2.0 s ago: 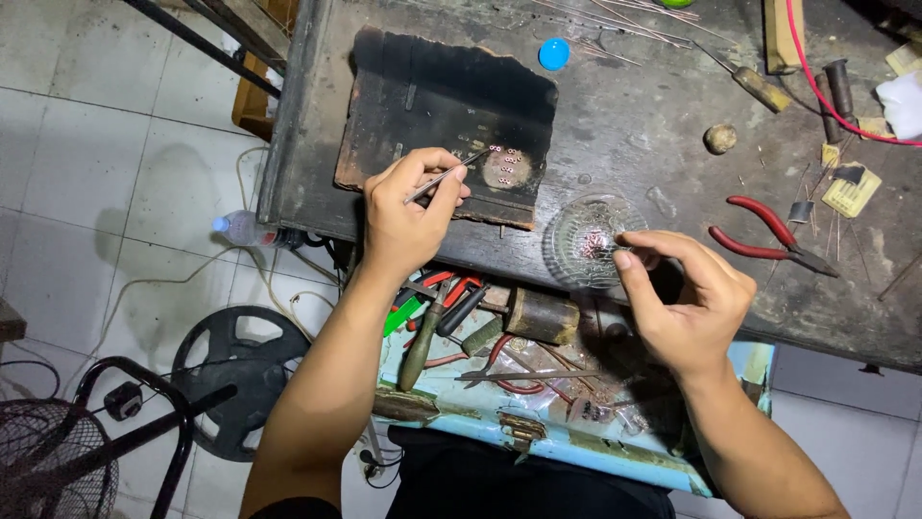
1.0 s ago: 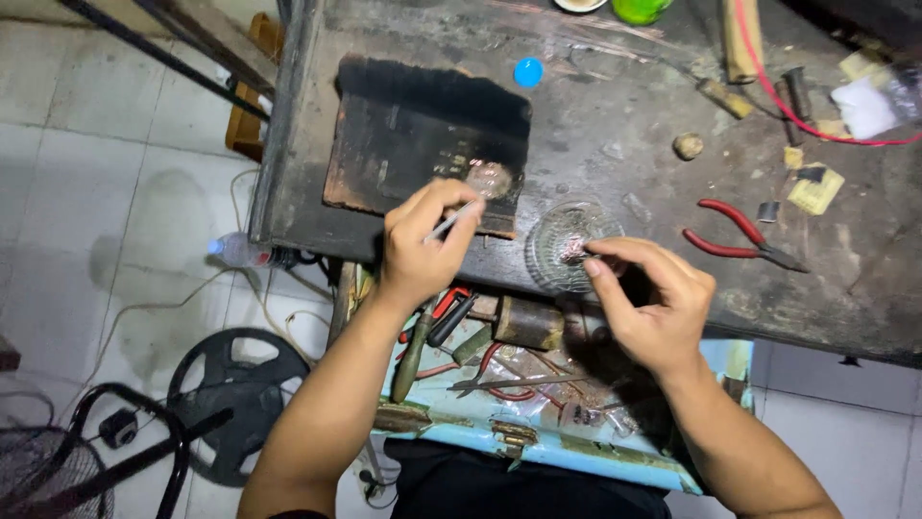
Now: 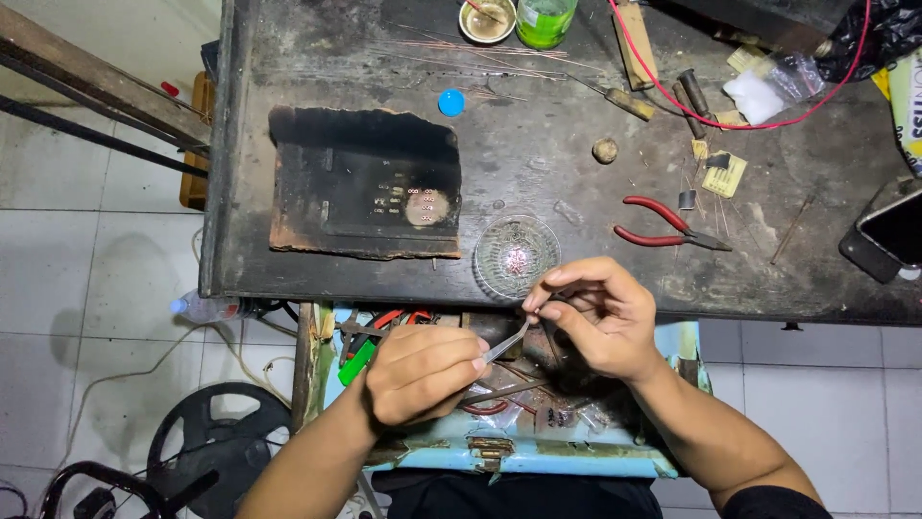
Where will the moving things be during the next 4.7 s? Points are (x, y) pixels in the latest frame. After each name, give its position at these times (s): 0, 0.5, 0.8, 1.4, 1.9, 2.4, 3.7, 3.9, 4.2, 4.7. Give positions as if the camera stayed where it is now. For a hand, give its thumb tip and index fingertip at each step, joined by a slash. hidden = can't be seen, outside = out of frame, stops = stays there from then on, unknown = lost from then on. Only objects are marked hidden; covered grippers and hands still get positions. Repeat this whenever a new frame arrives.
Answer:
metal tweezers: (498, 349) (500, 348) (499, 344) (499, 346) (498, 343) (462, 342) (428, 248) stops
left hand: (475, 379)/(485, 371) (483, 376)/(487, 370) (487, 366)/(484, 361) (485, 377)/(489, 359) (487, 369)/(490, 353) (484, 330)/(481, 326) (432, 231)/(433, 236) stops
right hand: (547, 307)/(551, 282) (546, 309)/(554, 281) (545, 309)/(555, 280) (543, 306)/(551, 273) (544, 303)/(549, 266) (543, 286)/(553, 225) (542, 272)/(555, 213) stops

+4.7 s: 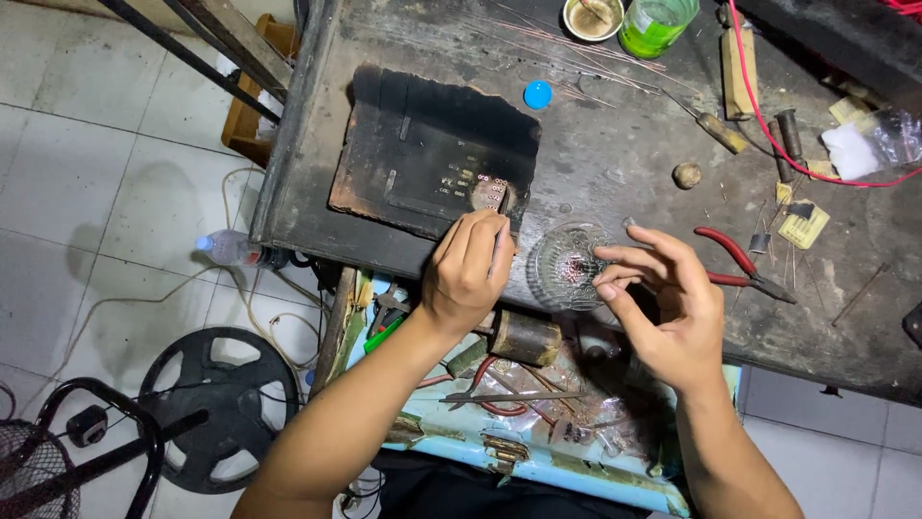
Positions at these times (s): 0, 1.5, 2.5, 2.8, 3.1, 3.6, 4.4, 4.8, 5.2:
metal tweezers: (497, 235) (499, 232) (499, 233) (475, 224) (468, 221) (470, 217) (469, 216) (466, 220) (508, 304)
left hand: (504, 221)/(504, 221) (505, 222)/(506, 222) (505, 223)/(507, 222) (484, 217)/(485, 218) (476, 208)/(473, 213) (477, 206)/(476, 210) (473, 206)/(475, 209) (475, 208)/(474, 212) (540, 281)/(537, 284)
right hand: (604, 285)/(630, 233) (601, 285)/(628, 233) (601, 283)/(626, 233) (603, 284)/(629, 231) (602, 282)/(628, 230) (600, 284)/(626, 231) (600, 284)/(627, 231) (610, 271)/(636, 230) (617, 262)/(635, 231)

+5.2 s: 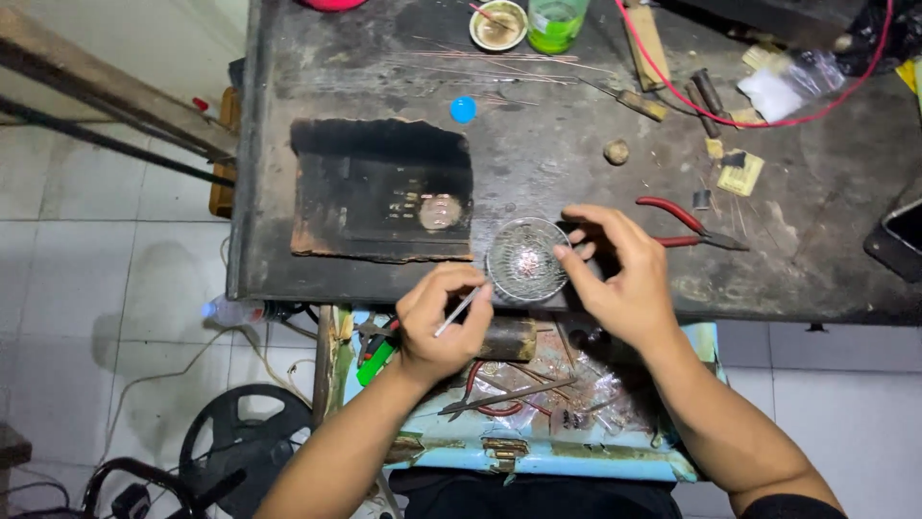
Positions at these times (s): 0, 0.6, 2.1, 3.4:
metal tweezers: (461, 307) (477, 301) (482, 339) (461, 338)
left hand: (488, 280)/(483, 284) (498, 278)/(495, 283) (502, 328)/(500, 330) (487, 323)/(484, 322)
right hand: (562, 247)/(569, 215) (564, 252)/(563, 218) (543, 291)/(541, 267) (542, 286)/(540, 249)

